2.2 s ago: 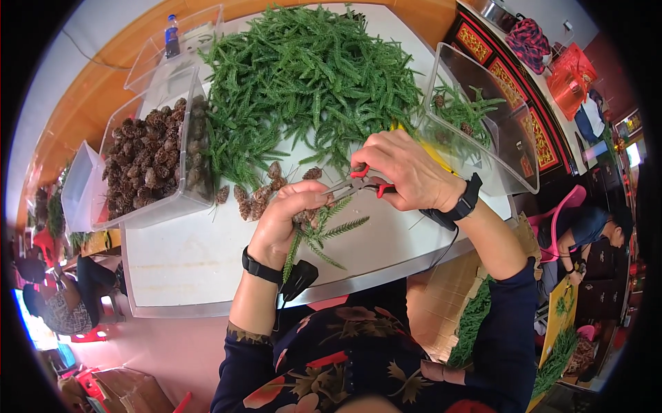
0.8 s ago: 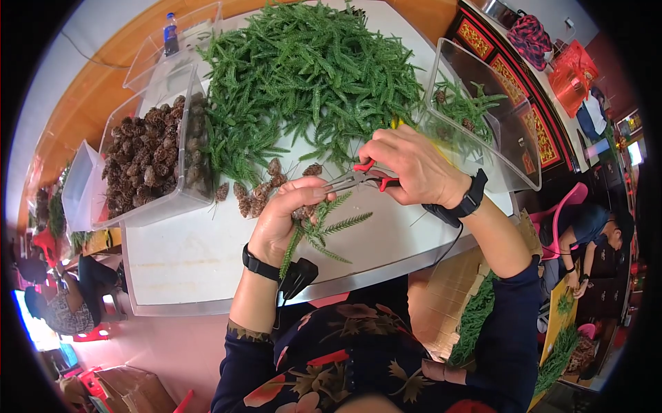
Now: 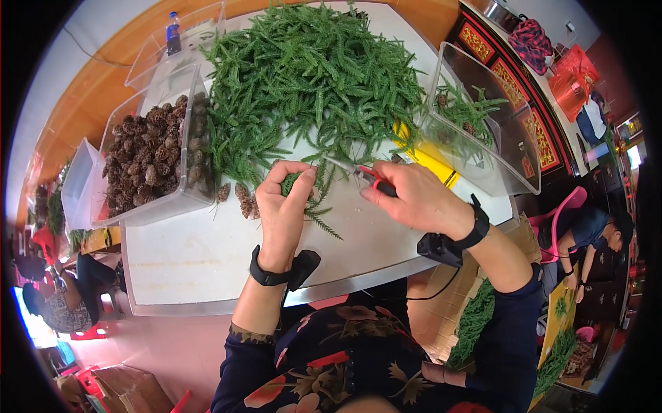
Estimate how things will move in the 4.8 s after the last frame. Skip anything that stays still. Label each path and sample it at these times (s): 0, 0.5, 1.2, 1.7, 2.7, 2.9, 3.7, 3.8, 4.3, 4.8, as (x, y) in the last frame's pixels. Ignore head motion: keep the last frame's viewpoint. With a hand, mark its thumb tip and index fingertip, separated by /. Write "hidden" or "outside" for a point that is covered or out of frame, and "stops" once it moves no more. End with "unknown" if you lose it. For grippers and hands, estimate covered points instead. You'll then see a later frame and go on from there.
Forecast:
red and black needle-nose pliers: (360, 172) (349, 177) (350, 175) (348, 182) (351, 178) (356, 177) (366, 166) (370, 162) (368, 178) (361, 168)
green sprig with pine cone attached: (308, 196) (307, 195) (307, 193) (307, 195) (313, 186) (315, 189) (324, 189) (321, 183) (328, 185) (318, 192)
left hand: (310, 173)/(313, 173) (307, 173)/(311, 169) (308, 173)/(308, 171) (307, 172)/(311, 170) (316, 175)/(316, 168) (324, 177)/(322, 169) (335, 185)/(331, 170) (334, 186)/(329, 169) (338, 185)/(332, 168) (319, 176)/(321, 167)
right hand: (367, 192)/(380, 183) (357, 197)/(370, 183) (357, 195)/(371, 184) (354, 202)/(369, 189) (355, 200)/(366, 192) (360, 198)/(371, 190) (400, 159)/(396, 144) (393, 175)/(394, 157) (369, 205)/(374, 198) (387, 189)/(377, 152)

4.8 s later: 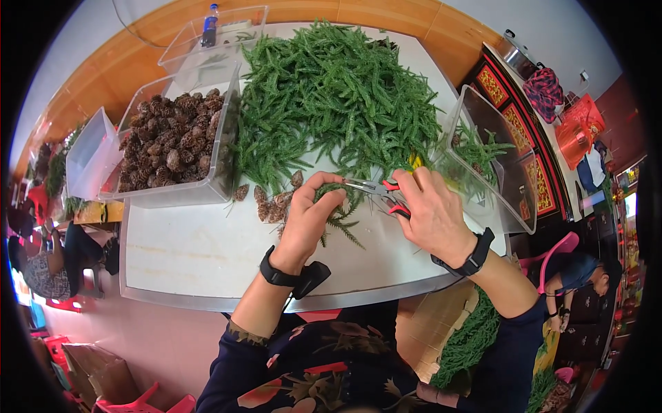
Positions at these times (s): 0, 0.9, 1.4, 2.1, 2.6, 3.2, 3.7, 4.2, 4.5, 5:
red and black needle-nose pliers: (381, 191) (372, 189) (386, 190) (375, 204) (374, 203) (374, 202) (373, 203) (379, 199) (375, 203) (389, 192)
green sprig with pine cone attached: (337, 208) (336, 218) (331, 199) (331, 209) (332, 210) (331, 210) (331, 207) (332, 218) (328, 220) (329, 211)
left hand: (341, 192)/(344, 184) (340, 190)/(344, 187) (343, 195)/(342, 181) (347, 202)/(348, 187) (349, 203)/(349, 187) (349, 203)/(350, 187) (347, 201)/(339, 175) (345, 208)/(345, 175) (341, 207)/(347, 176) (342, 201)/(344, 187)
right hand: (401, 214)/(398, 179) (407, 185)/(398, 167) (393, 217)/(395, 188) (384, 236)/(379, 207) (384, 231)/(396, 216) (383, 231)/(397, 212) (383, 231)/(395, 211) (392, 227)/(388, 199) (390, 222)/(387, 199) (388, 217)/(389, 204)

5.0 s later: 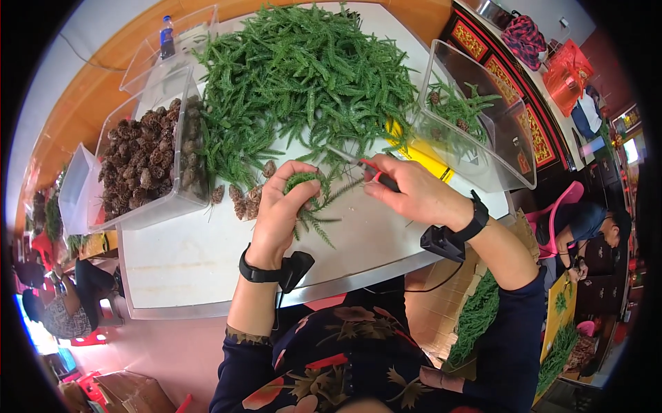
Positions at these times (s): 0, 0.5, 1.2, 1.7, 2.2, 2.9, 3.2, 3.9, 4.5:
red and black needle-nose pliers: (364, 166) (350, 180) (347, 179) (365, 171) (509, 96) (352, 188) (358, 183) (353, 187) (358, 183)
green sprig with pine cone attached: (310, 196) (303, 186) (301, 185) (314, 172) (465, 110) hidden hidden hidden hidden
left hand: (314, 185)/(316, 169) (316, 182)/(306, 170) (313, 183)/(300, 171) (326, 185)/(303, 159) (290, 163)/(264, 144) outside unknown
right hand: (366, 194)/(368, 178) (360, 207)/(368, 190) (353, 203)/(366, 189) (368, 190)/(379, 178) (491, 109)/(503, 105) (362, 208)/(367, 178) (363, 200)/(368, 168) (360, 204)/(363, 168) (364, 203)/(363, 171)

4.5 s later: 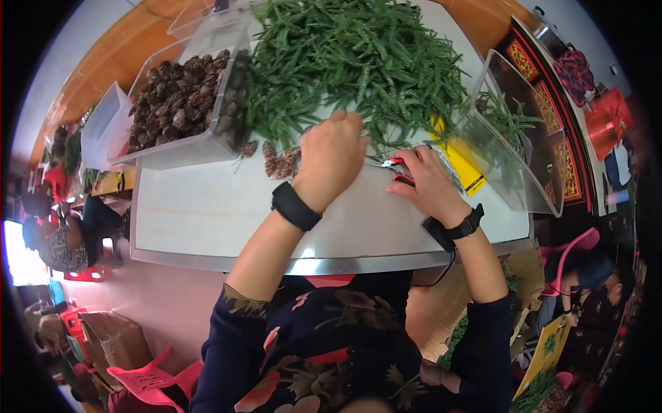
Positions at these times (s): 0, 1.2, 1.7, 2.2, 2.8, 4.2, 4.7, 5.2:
red and black needle-nose pliers: (393, 166) (419, 163) stops
small brown pine cone: hidden (331, 153) (340, 163) (341, 172) (356, 171) (377, 158) stops
green artificial pine sprig: hidden hidden hidden hidden hidden (291, 91) (321, 132) (339, 139)
left hand: (364, 141)/(356, 132) (344, 154)/(335, 140) (352, 167)/(343, 155) (358, 177)/(352, 168) (356, 161)/(345, 132) (271, 89)/(274, 81) (311, 128)/(304, 122) (317, 130)/(321, 119)
right hand: (393, 189)/(400, 157) (351, 149)/(351, 145) (355, 149)/(351, 147) (357, 159)/(354, 157) (358, 153)/(343, 155) (379, 132)/(364, 139) (359, 147)/(356, 137) (360, 148)/(368, 159)

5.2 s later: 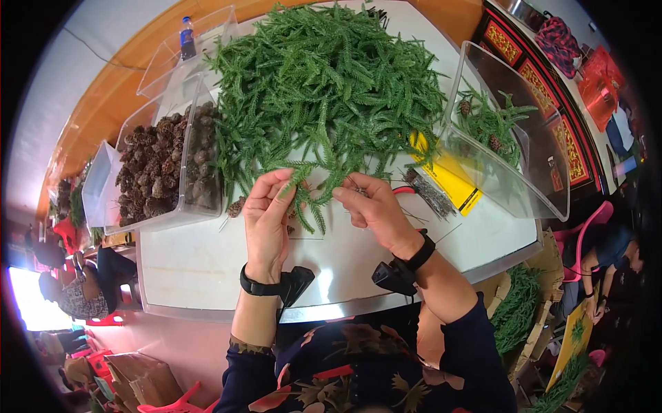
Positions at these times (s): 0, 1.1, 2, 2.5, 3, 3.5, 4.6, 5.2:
small brown pine cone: (358, 193) (365, 200) (363, 211) (386, 194) (386, 190) (390, 182) (384, 179) (345, 202)
green artificial pine sprig: (310, 188) (338, 177) (320, 191) (327, 195) (335, 190) (335, 189) (333, 189) (319, 188)
left hand: (285, 184)/(289, 169) (287, 184)/(300, 182) (305, 197)/(304, 189) (298, 192)/(305, 184) (307, 196)/(314, 190) (302, 192)/(311, 186) (310, 199)/(312, 191) (293, 189)/(299, 182)
right hand: (334, 193)/(345, 202) (353, 184)/(351, 175) (332, 209)/(327, 192) (353, 186)/(355, 175) (355, 178)/(357, 169) (360, 172)/(361, 163) (361, 170)/(360, 164) (329, 207)/(326, 202)

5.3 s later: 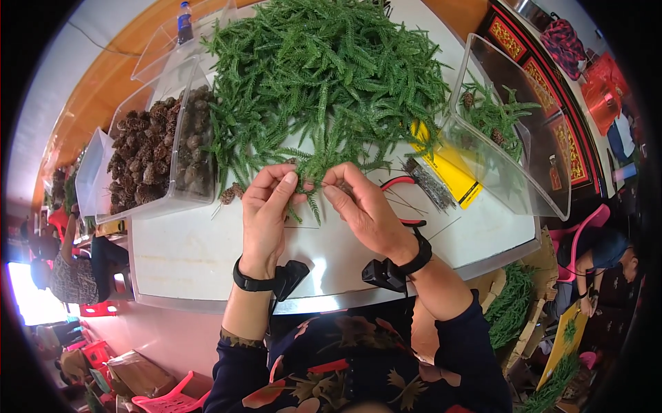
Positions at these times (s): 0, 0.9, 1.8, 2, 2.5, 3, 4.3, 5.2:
red and black needle-nose pliers: (391, 196) (391, 196) (391, 196) (391, 196) (391, 196) (391, 196) (377, 197) (392, 196)
small brown pine cone: (343, 189) (350, 189) (333, 197) (326, 201) (331, 213) (328, 219) hidden (297, 272)
green artificial pine sprig: (316, 176) (322, 183) (324, 176) (325, 175) (326, 192) (343, 201) (300, 235) (308, 258)
left hand: (290, 175)/(296, 168) (302, 181)/(306, 173) (309, 190)/(311, 185) (311, 186)/(310, 185) (324, 197)/(324, 195) (323, 201)/(322, 198) (287, 229)/(290, 218) (297, 246)/(304, 237)
right hand: (327, 193)/(325, 189) (333, 188)/(339, 181) (322, 207)/(342, 192) (318, 212)/(336, 195) (331, 192)/(326, 168) (332, 232)/(332, 186) (399, 221)/(388, 174) (309, 231)/(306, 228)

